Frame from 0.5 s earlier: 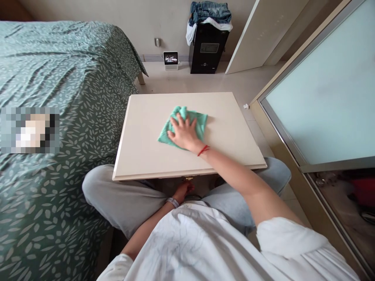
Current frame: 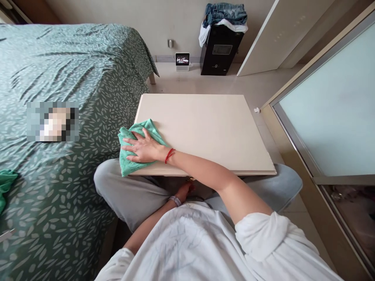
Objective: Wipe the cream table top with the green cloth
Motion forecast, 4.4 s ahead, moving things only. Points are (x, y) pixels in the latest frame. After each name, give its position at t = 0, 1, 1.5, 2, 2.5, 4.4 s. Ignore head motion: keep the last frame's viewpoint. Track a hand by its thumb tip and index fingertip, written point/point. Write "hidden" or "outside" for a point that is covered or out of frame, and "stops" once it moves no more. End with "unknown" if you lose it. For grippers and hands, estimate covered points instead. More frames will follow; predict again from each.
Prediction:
green cloth: (139, 146) (223, 137) (138, 150) (227, 159) (250, 129) (240, 116)
right hand: (127, 157)/(121, 149) (206, 138)/(208, 127) (115, 167)/(114, 149) (209, 171)/(204, 151) (238, 129)/(240, 118) (229, 113)/(232, 106)

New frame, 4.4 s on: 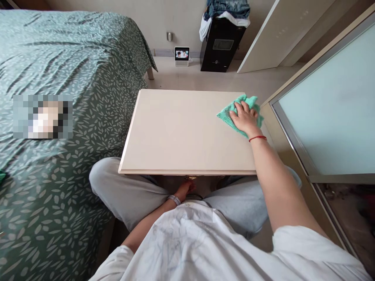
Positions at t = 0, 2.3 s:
green cloth: (241, 115) (151, 147)
right hand: (230, 111)/(233, 104) (137, 160)/(130, 147)

